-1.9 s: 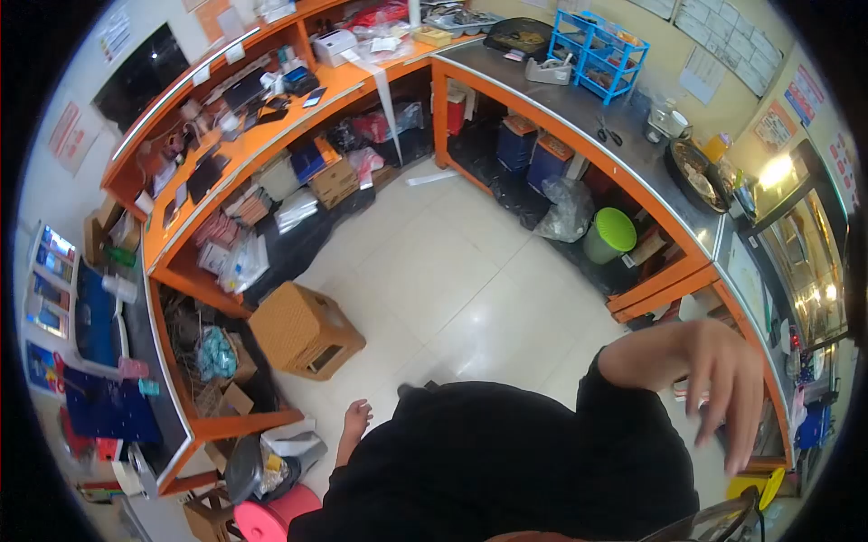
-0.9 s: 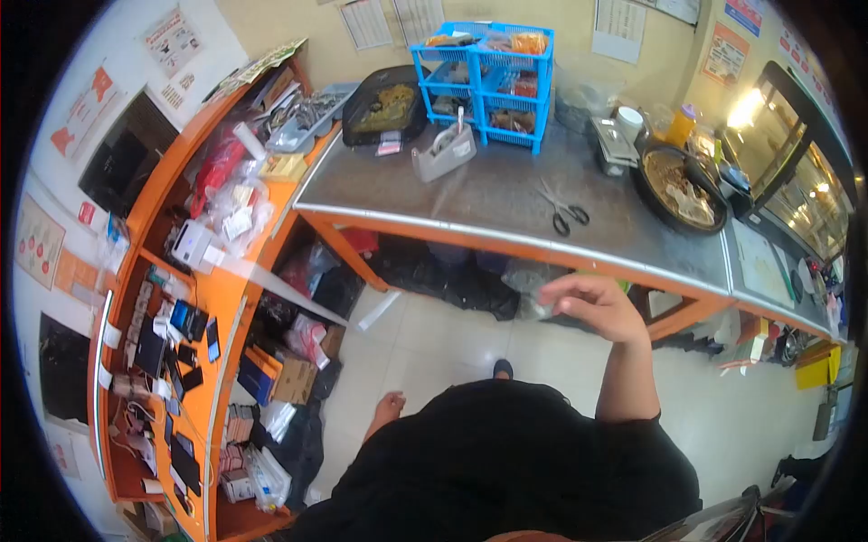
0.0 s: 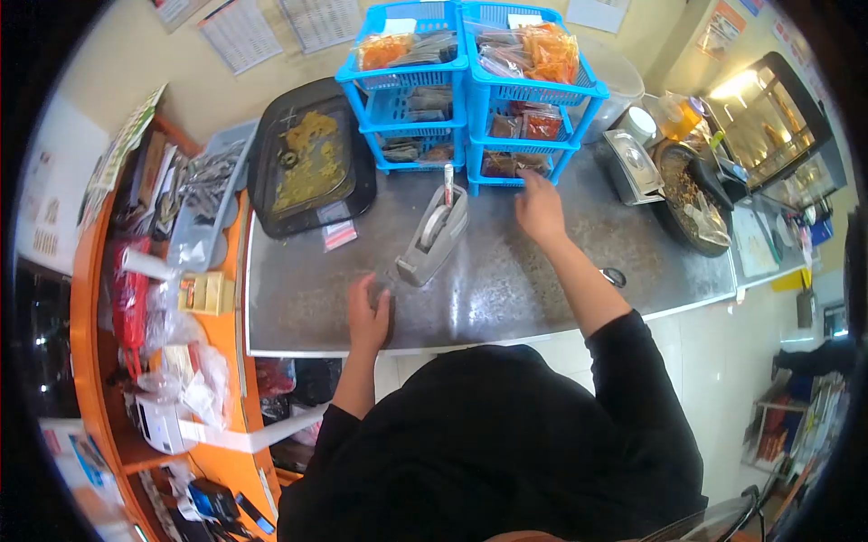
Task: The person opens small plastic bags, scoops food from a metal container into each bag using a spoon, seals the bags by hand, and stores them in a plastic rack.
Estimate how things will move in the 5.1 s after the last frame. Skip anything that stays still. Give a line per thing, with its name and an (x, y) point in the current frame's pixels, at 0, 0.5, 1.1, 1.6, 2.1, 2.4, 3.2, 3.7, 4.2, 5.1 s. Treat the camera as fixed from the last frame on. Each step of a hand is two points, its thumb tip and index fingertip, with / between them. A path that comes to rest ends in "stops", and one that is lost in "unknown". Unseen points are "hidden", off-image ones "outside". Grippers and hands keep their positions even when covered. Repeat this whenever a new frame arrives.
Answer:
grey tape dispenser: (434, 236) (433, 235) (435, 231) (434, 229) (435, 232) (435, 234) (432, 238) (380, 251) (363, 263) (363, 263)
steel container lid: (632, 163) (632, 163) (632, 163) (632, 163) (632, 163) (625, 156) (589, 224) stops
steel food container: (625, 180) (625, 180) (625, 180) (625, 180) (625, 180) (625, 180) (625, 180) (627, 174) (506, 224) (447, 257)
long black spoon: hidden hidden hidden hidden hidden hidden (650, 184) (607, 204) (547, 231) (465, 276)
labelled packet of zip bags: (339, 234) (339, 234) (339, 234) (339, 234) (339, 234) (339, 234) (339, 234) (339, 234) (339, 234) (293, 246)
blue three-tier plastic rack: (526, 106) (529, 100) (513, 76) (514, 73) (518, 78) stops
left hand: (386, 295)/(374, 277) (420, 288)/(397, 263) (448, 283)/(419, 266) (448, 281)/(416, 260) (448, 283)/(419, 264) (457, 278)/(425, 266) (458, 275)/(426, 271) (407, 282)/(373, 288) (323, 300)/(301, 288) (277, 261)/(278, 244)
right hand: (518, 196)/(523, 172) (513, 176)/(497, 158) (511, 138)/(495, 126) (466, 151)/(465, 134) (597, 136)/(595, 137) (643, 164)/(645, 165) (614, 208)/(615, 215) (642, 194)/(632, 185) (538, 242)/(539, 241) (401, 333)/(393, 337)

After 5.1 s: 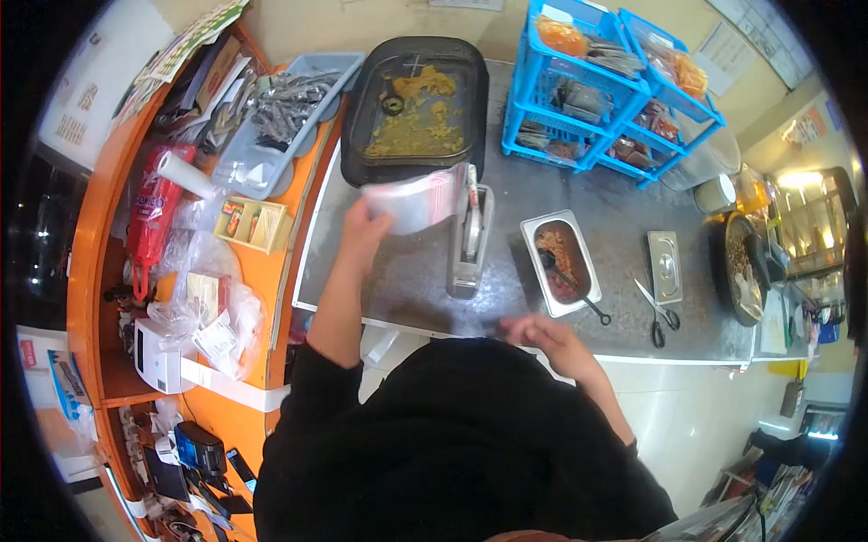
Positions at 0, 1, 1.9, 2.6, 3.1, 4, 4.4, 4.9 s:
labelled packet of zip bags: (411, 203) (652, 331) (666, 324) (667, 317) (664, 310) (657, 302) (655, 300) (648, 294)
left hand: (392, 215)/(394, 196) (686, 374)/(680, 314) (681, 335)/(706, 315) (689, 325)/(716, 306) (685, 315)/(710, 296) (686, 309)/(709, 282) (682, 305)/(707, 282) (678, 301)/(702, 273)
right hand: (526, 331)/(513, 333) (690, 350)/(701, 344) (699, 353)/(699, 338) (700, 333)/(694, 326) (705, 325)/(706, 313) (705, 314)/(707, 304) (708, 313)/(709, 298) (706, 296)/(704, 287)

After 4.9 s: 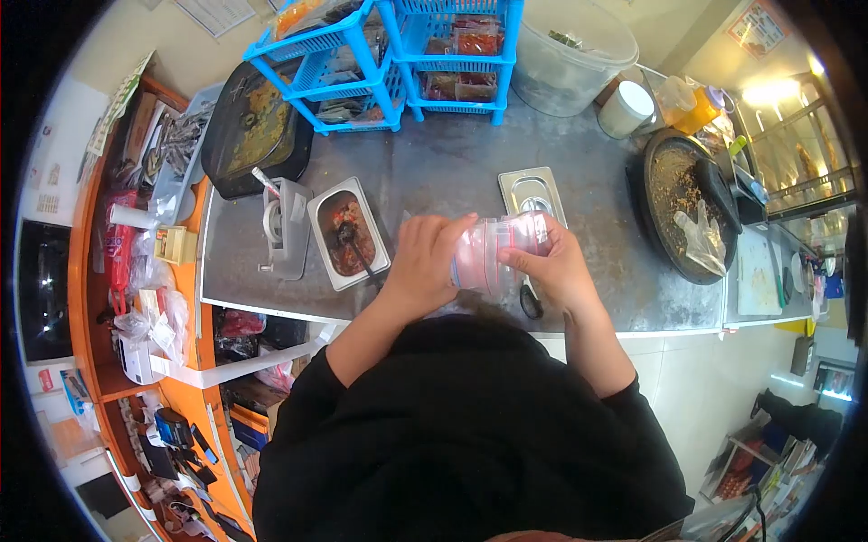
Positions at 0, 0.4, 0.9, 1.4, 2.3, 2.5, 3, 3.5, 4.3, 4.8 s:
long black spoon: (359, 255) (359, 255) (359, 255) (359, 255) (359, 255) (359, 255) (359, 255) (359, 255) (330, 242) (349, 236)
labelled packet of zip bags: (472, 253) (439, 223) (403, 172) stops
stack of clear zip bags: (518, 237) (505, 215) (453, 227) stops
small clear zip bag: hidden hidden hidden (440, 220) (421, 293) (423, 299) (375, 312) (282, 312) (314, 277) (316, 275)
left hand: (461, 263)/(473, 218) (421, 227)/(438, 185) (392, 202)/(381, 148) (385, 253)/(369, 224) (422, 286)/(418, 290) (423, 295)/(423, 302) (381, 314)/(375, 273) (264, 319)/(294, 276) (338, 288)/(298, 259) (339, 288)/(300, 258)
right hand: (502, 252)/(505, 237) (521, 207)/(525, 203) (449, 233)/(456, 222) (455, 217)/(456, 215) (421, 296)/(420, 281) (430, 297)/(428, 289) (401, 346)/(398, 342) (382, 270)/(346, 263) (333, 244)/(334, 246) (353, 228)/(350, 233)

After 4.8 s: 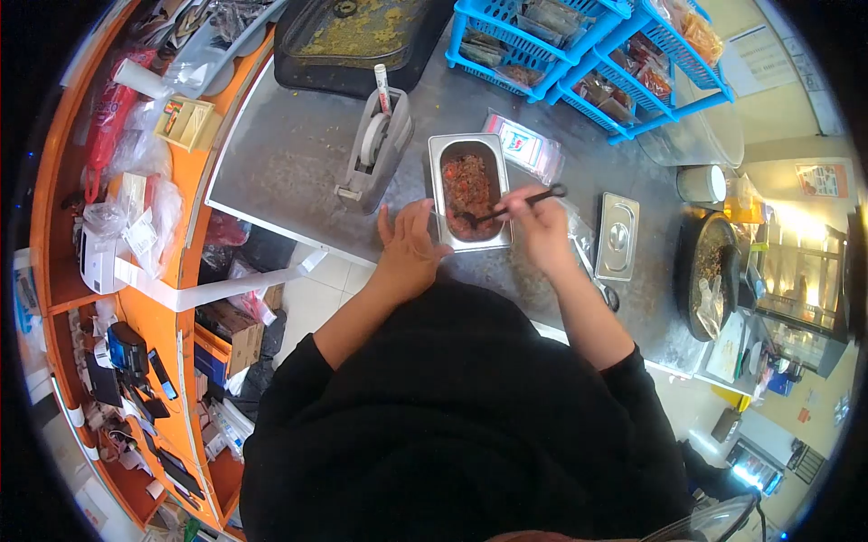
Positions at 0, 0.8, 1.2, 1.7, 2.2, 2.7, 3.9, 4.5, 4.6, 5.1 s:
long black spoon: (509, 207) (533, 206) (596, 182) (556, 227) (537, 259) (561, 202) (482, 222) (546, 208) (556, 206) (554, 205)
small clear zip bag: (430, 228) (424, 220) (457, 201) (478, 197) (475, 202) (475, 199) (425, 183) (428, 183) (435, 185) (438, 188)
left hand: (446, 249)/(427, 205) (444, 242)/(413, 190) (474, 218)/(439, 151) (497, 217)/(453, 139) (495, 221)/(440, 135) (494, 216)/(433, 133) (448, 197)/(375, 124) (453, 199)/(382, 125) (455, 199)/(386, 125) (459, 203)/(393, 128)
right hand: (511, 199)/(504, 202) (559, 194)/(551, 194) (643, 168)/(632, 159) (567, 229)/(566, 241) (528, 276)/(549, 281) (602, 193)/(597, 187) (488, 217)/(485, 213) (569, 200)/(566, 195) (578, 200)/(578, 195) (573, 201)/(574, 196)

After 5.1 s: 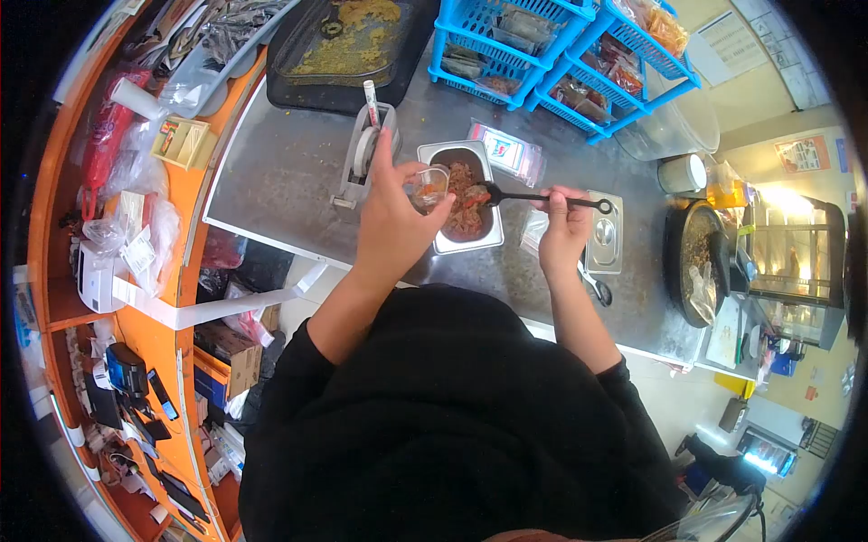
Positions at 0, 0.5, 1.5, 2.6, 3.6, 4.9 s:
long black spoon: (537, 198) (533, 219) hidden hidden (461, 219) (461, 219)
small clear zip bag: (429, 187) (451, 199) (471, 206) (488, 232) (548, 274) (584, 261)
left hand: (448, 200)/(385, 134) (466, 210)/(407, 136) (490, 226)/(431, 140) (518, 236)/(515, 201) (582, 277)/(581, 273) (547, 277)/(537, 273)
right hand: (555, 194)/(556, 189) (551, 232)/(555, 237) (533, 199)/(493, 188) (538, 225)/(562, 188) (605, 285)/(626, 264) (557, 281)/(560, 272)

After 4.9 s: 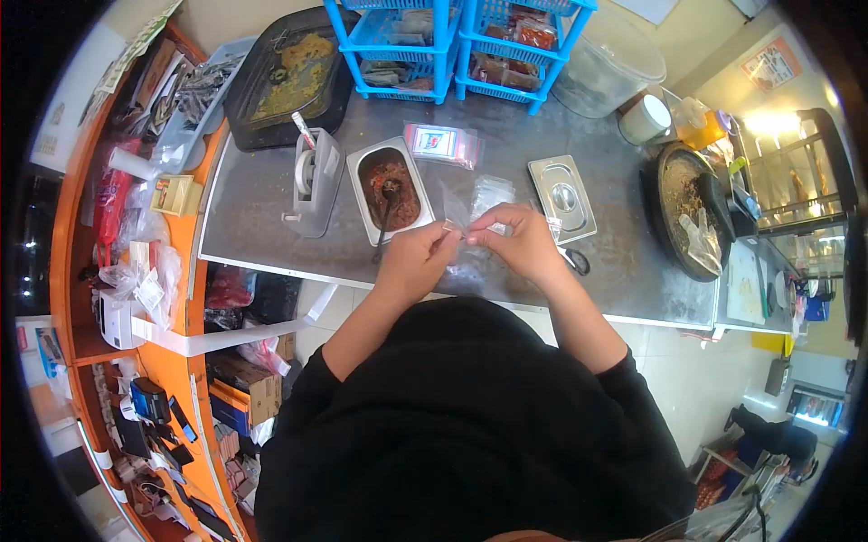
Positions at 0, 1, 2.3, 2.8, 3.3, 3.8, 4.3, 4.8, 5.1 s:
long black spoon: (387, 214) (387, 214) (404, 186) (419, 184) (445, 180) (420, 199) (431, 185) (437, 142) (395, 120)
small clear zip bag: (458, 233) (352, 250) (357, 232) (356, 231) (342, 221) (350, 229) (348, 227) (346, 201) (360, 186)
left hand: (460, 240)/(455, 240) (357, 242)/(372, 209) (385, 245)/(342, 207) (386, 246)/(341, 204) (372, 233)/(318, 193) (374, 244)/(330, 192) (373, 242)/(326, 190) (376, 220)/(320, 158) (388, 202)/(330, 138)
right hand: (472, 242)/(476, 234) (370, 266)/(372, 258) (396, 178)/(396, 181) (424, 164)/(424, 164) (459, 157)/(457, 160) (412, 192)/(412, 193) (438, 166)/(439, 166) (458, 100)/(452, 103) (394, 94)/(393, 94)

